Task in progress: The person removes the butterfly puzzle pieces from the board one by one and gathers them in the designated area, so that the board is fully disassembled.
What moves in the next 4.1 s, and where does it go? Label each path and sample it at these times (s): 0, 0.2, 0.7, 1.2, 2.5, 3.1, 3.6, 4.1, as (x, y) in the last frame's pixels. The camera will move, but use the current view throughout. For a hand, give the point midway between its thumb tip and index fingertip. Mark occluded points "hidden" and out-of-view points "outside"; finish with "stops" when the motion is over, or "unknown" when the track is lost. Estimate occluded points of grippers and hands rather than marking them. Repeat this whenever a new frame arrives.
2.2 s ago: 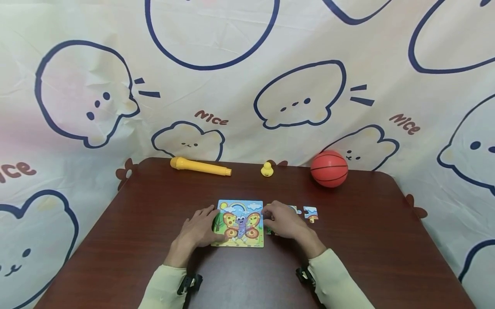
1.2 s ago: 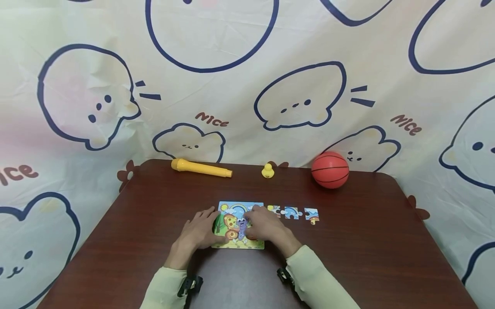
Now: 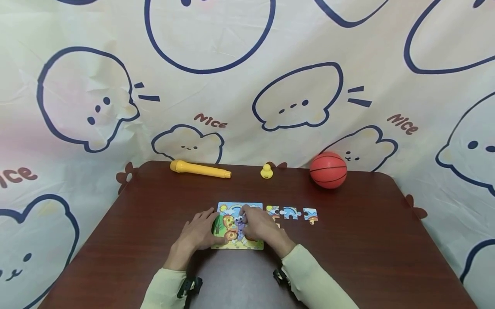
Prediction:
puzzle piece with purple butterfly face: (241, 225) (240, 224) (243, 223) (262, 216) (292, 229) stops
right hand: (238, 223) (237, 223) (240, 222) (259, 218) (291, 231) (285, 227) (268, 225) (254, 226)

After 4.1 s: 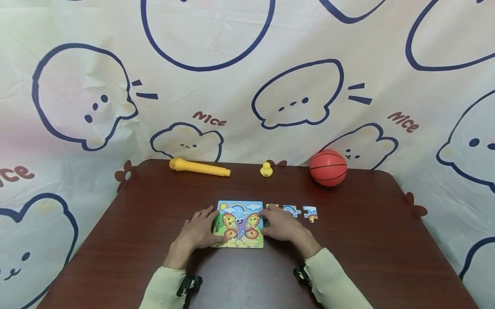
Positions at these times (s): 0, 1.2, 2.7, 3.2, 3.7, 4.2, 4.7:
puzzle piece with yellow wing and blue edge: (254, 222) (255, 221) (274, 218) (293, 220) (312, 225) (313, 231) (312, 231)
right hand: (254, 224) (250, 223) (269, 215) (291, 217) (308, 221) (311, 226) (307, 223)

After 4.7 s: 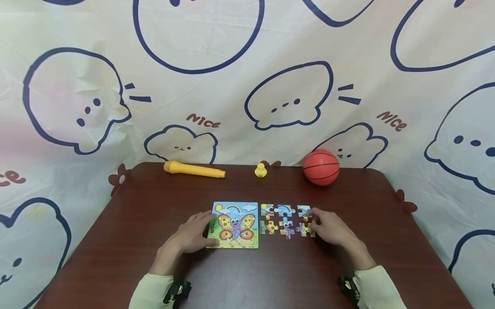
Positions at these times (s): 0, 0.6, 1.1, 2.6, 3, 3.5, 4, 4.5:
green grass corner puzzle piece: (218, 241) (218, 241) (218, 241) (217, 240) (216, 238) (232, 231) (247, 236) (262, 242)
right hand: (301, 222) (258, 226) (234, 235) (219, 235) (218, 233) (232, 226) (246, 230) (259, 236)

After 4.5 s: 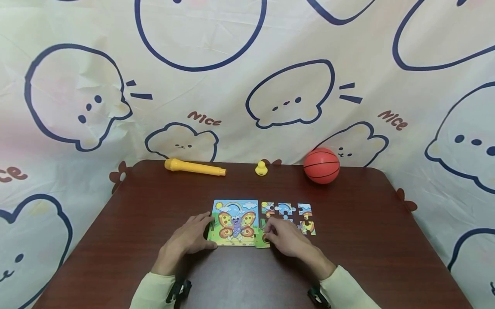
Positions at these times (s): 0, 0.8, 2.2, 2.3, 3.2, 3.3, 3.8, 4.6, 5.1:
green grass corner puzzle piece: (262, 239) (268, 245) hidden hidden hidden hidden hidden (269, 249) (269, 249)
puzzle piece with purple butterfly tail: (235, 238) (235, 238) (235, 238) (235, 238) (234, 239) (234, 238) (234, 235) (236, 232) (256, 235)
right hand: (260, 234) (268, 241) (241, 234) (238, 235) (234, 235) (234, 235) (235, 233) (236, 228) (255, 231)

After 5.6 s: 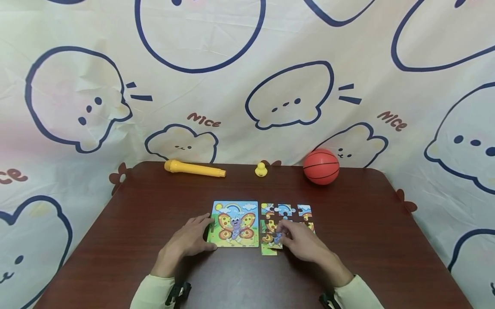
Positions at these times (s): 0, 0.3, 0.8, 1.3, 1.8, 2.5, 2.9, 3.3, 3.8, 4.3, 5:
puzzle piece with purple butterfly tail: (274, 241) (285, 243) (288, 246) stops
corner puzzle piece with orange wing: (251, 239) (251, 239) (251, 239) (251, 239) (251, 239) (251, 239) (247, 237) (249, 237) (250, 234) (267, 230) (302, 238)
right hand: (273, 236) (283, 237) (288, 240) (281, 237) (256, 234) (242, 236) (241, 235) (243, 232) (242, 226) (259, 224) (293, 231)

